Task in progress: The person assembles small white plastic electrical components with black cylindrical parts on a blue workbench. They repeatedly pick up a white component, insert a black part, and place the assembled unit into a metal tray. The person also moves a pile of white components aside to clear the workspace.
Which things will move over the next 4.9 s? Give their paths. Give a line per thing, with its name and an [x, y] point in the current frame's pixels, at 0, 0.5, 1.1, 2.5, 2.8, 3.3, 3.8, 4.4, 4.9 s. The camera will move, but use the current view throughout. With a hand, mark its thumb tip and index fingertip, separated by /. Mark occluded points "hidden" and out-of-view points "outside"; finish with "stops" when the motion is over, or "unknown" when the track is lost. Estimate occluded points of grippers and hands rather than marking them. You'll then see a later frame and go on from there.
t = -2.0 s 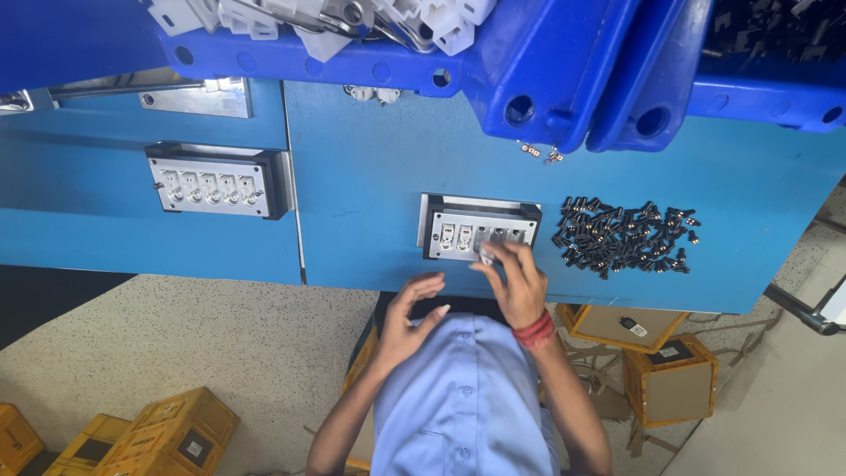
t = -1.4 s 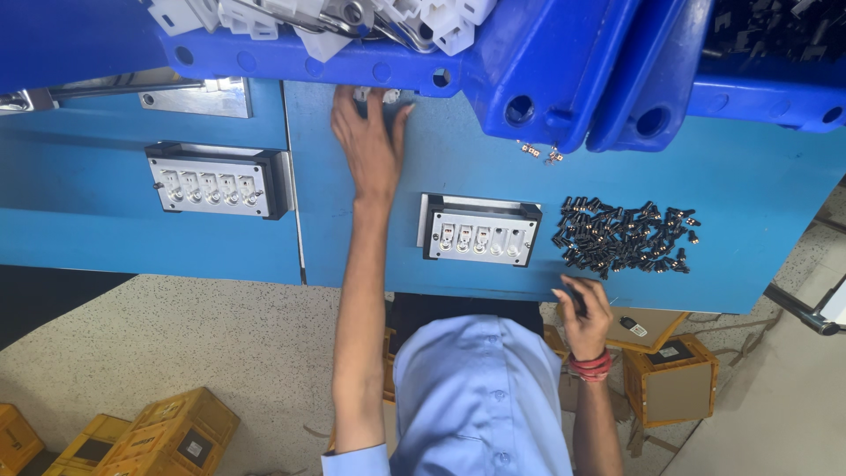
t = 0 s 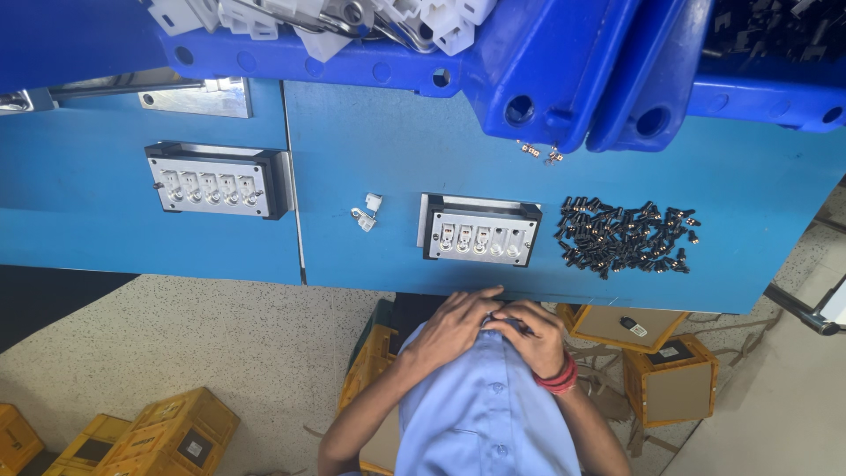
thin black hand tool: [518, 325] hidden hidden [502, 333] [506, 321] [513, 308] [521, 323] [494, 338] [518, 294]
white plastic component: [455, 293] [478, 300] [486, 279] [498, 241] stops
white plastic component: [373, 204] [373, 204] [373, 204] [471, 293] [478, 296] [490, 300] [480, 310] [464, 301] [498, 309]
left hand: [482, 321]/[497, 303] [481, 307]/[492, 291] [487, 291]/[492, 267] [463, 301]/[475, 283] [478, 312]/[490, 289] [483, 303]/[495, 279] [484, 317]/[492, 296] [470, 314]/[481, 293] [499, 350]/[506, 285]
right hand: [490, 326]/[501, 313] [513, 341]/[511, 334] [517, 350]/[522, 346] [483, 319]/[487, 310] [484, 311]/[492, 303] [500, 304]/[508, 293] [494, 311]/[498, 302] [483, 345]/[481, 336] [510, 319]/[510, 301]

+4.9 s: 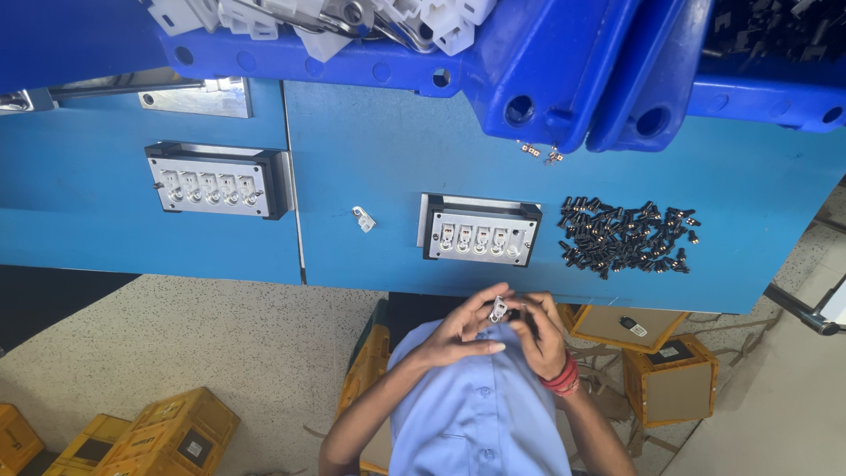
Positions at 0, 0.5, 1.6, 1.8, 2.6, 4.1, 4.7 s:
metal five-slot tray: [481, 239] [481, 239] [120, 189] stops
thin black hand tool: [518, 294] [540, 254] [553, 270] [544, 274] [479, 236] hidden [484, 233]
pile of white plastic components: hidden hidden hidden hidden hidden [368, 112] [370, 163]
white plastic component: [498, 309] [517, 242] hidden hidden hidden hidden hidden
white plastic component: [364, 219] [364, 219] [364, 219] [364, 219] [364, 195] [355, 199] hidden
left hand: [499, 351]/[507, 286] [475, 271]/[478, 257] [114, 198]/[125, 178] [110, 215]/[145, 197] [379, 176]/[349, 153] [293, 105]/[284, 71] [291, 117]/[261, 79]
right hand: [511, 319]/[510, 301] [512, 255]/[533, 231] [549, 264]/[547, 254] [544, 265]/[542, 257] [472, 237]/[476, 221] [389, 71]/[388, 65] [413, 44]/[410, 38]

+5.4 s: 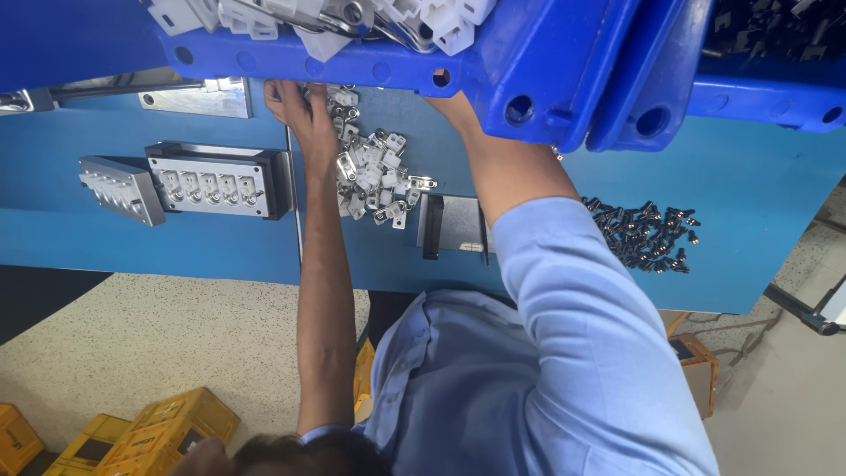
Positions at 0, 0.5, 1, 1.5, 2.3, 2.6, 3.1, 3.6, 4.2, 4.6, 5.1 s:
pile of white plastic components: [373, 165] [370, 155] [375, 148] [375, 148] [370, 158] [376, 151] [370, 170] stops
left hand: [319, 79]/[297, 60] [306, 86]/[288, 61] [304, 113]/[286, 78] [305, 110]/[297, 77] [290, 118]/[289, 78] [298, 121]/[295, 80] [300, 136]/[312, 87] [305, 123]/[300, 79] [323, 195]/[307, 150] [358, 224]/[337, 186] [380, 290]/[363, 281]
right hand: [417, 33]/[420, 24] [338, 69]/[341, 55] [394, 63]/[402, 53] [380, 65]/[387, 51] [345, 132]/[340, 106] [422, 66]/[429, 53] [345, 118]/[336, 107] [360, 75]/[366, 59] [418, 158]/[424, 135] [395, 214]/[417, 163] [473, 231]/[469, 210]

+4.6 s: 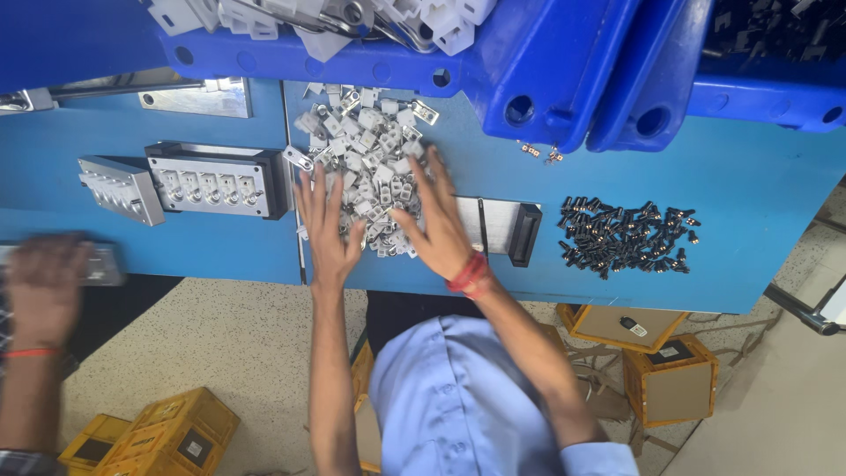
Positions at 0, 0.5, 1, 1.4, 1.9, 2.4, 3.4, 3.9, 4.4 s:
metal five-slot tray: [73, 263] [73, 263] [73, 263] [73, 263] [73, 263] [73, 263] [201, 236] [210, 242] [366, 304]
thin black hand tool: [482, 227] [476, 223] [471, 219] [465, 227] [469, 242] [467, 251] [463, 266] [526, 280] [586, 293]
left hand: [360, 223]/[339, 185] [382, 288]/[365, 280] [373, 279]/[365, 277] [345, 294]/[351, 279] [237, 287]/[204, 264] [253, 252]/[209, 214] [248, 257]/[202, 213] [258, 258]/[201, 216] [390, 328]/[353, 283]
right hand: [398, 212]/[419, 161] [476, 230]/[471, 209] [469, 220]/[471, 195] [466, 231]/[469, 193] [466, 241]/[483, 210] [470, 254]/[468, 234] [467, 263]/[463, 261] [507, 285]/[520, 305] [578, 275]/[560, 289]

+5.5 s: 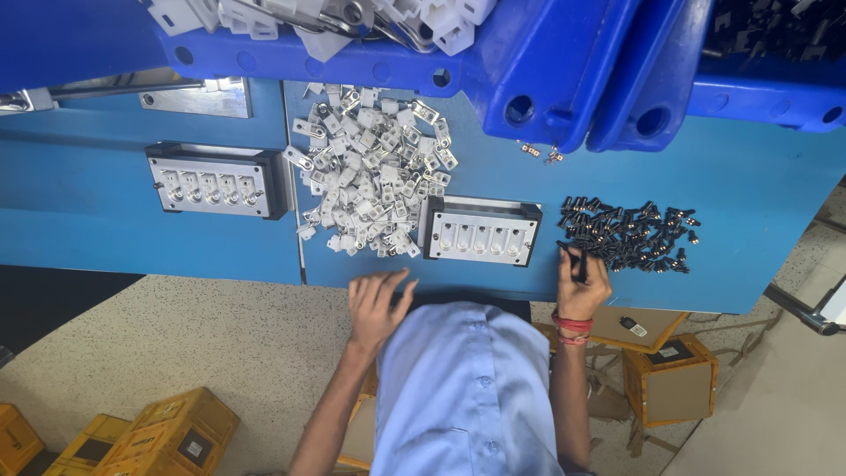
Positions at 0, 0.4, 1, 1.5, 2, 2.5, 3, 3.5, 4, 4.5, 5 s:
thin black hand tool: [578, 266] [570, 273] hidden hidden [490, 358] [484, 345] [477, 325] [530, 363] [552, 277] [549, 297] [516, 313]
white plastic component: hidden hidden [446, 311] [443, 335] [461, 332] [466, 329] [456, 305] [446, 234] stops
white plastic component: hidden hidden hidden hidden hidden hidden hidden hidden hidden [422, 291] [441, 305]
left hand: [417, 282]/[405, 268] [398, 268]/[416, 249] [438, 313]/[446, 294] [454, 351]/[456, 321] [465, 337]/[471, 315] [468, 340]/[480, 318] [441, 316]/[462, 289] [450, 251]/[447, 219] [417, 265]/[414, 246] [428, 299]/[429, 280] [444, 313]/[449, 290]
right hand: [565, 252]/[575, 246] [549, 264]/[558, 258] [462, 333]/[468, 318] [454, 337]/[464, 326] [492, 381]/[497, 374] [486, 369]/[484, 357] [473, 345]/[473, 335] [506, 341]/[514, 336] [543, 267]/[551, 255] [533, 277]/[532, 271] [455, 309]/[458, 299]

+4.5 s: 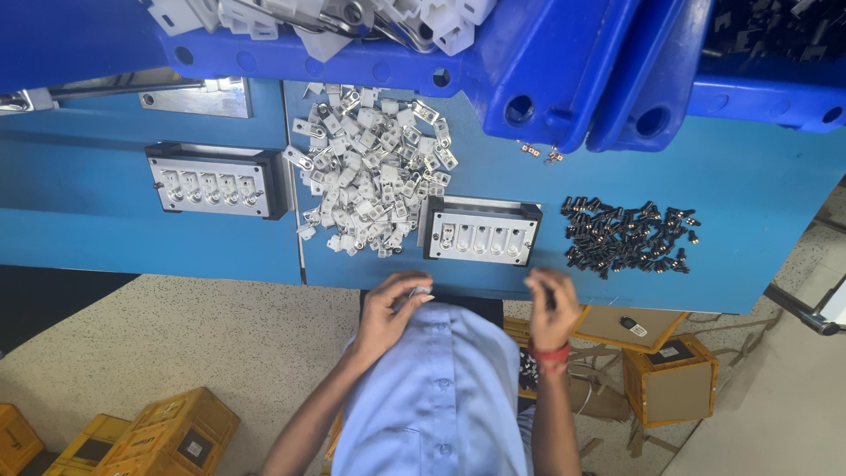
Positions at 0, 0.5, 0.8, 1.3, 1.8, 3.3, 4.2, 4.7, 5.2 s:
thin black hand tool: [549, 296] [516, 313] [494, 324] [455, 344] hidden [559, 242] [478, 292] [461, 335] hidden
white plastic component: [422, 291] [441, 305] [430, 302] [430, 303] [430, 303] [464, 237] stops
white plastic component: hidden hidden hidden hidden hidden [427, 287] [440, 309] [436, 306] [485, 260]
left hand: [428, 299]/[429, 280] [444, 313]/[449, 289] [435, 307]/[439, 284] [431, 311]/[441, 290] [438, 313]/[442, 284] [429, 296]/[420, 286] [441, 315]/[451, 294] [443, 319]/[448, 288] [413, 260]/[410, 244]
right hand: [533, 277]/[532, 271] [455, 309]/[458, 298] [468, 346]/[461, 333] [456, 352]/[444, 338] [455, 339]/[449, 325] [546, 226]/[557, 225] [480, 313]/[474, 304] [464, 351]/[457, 339] [473, 273]/[486, 252]

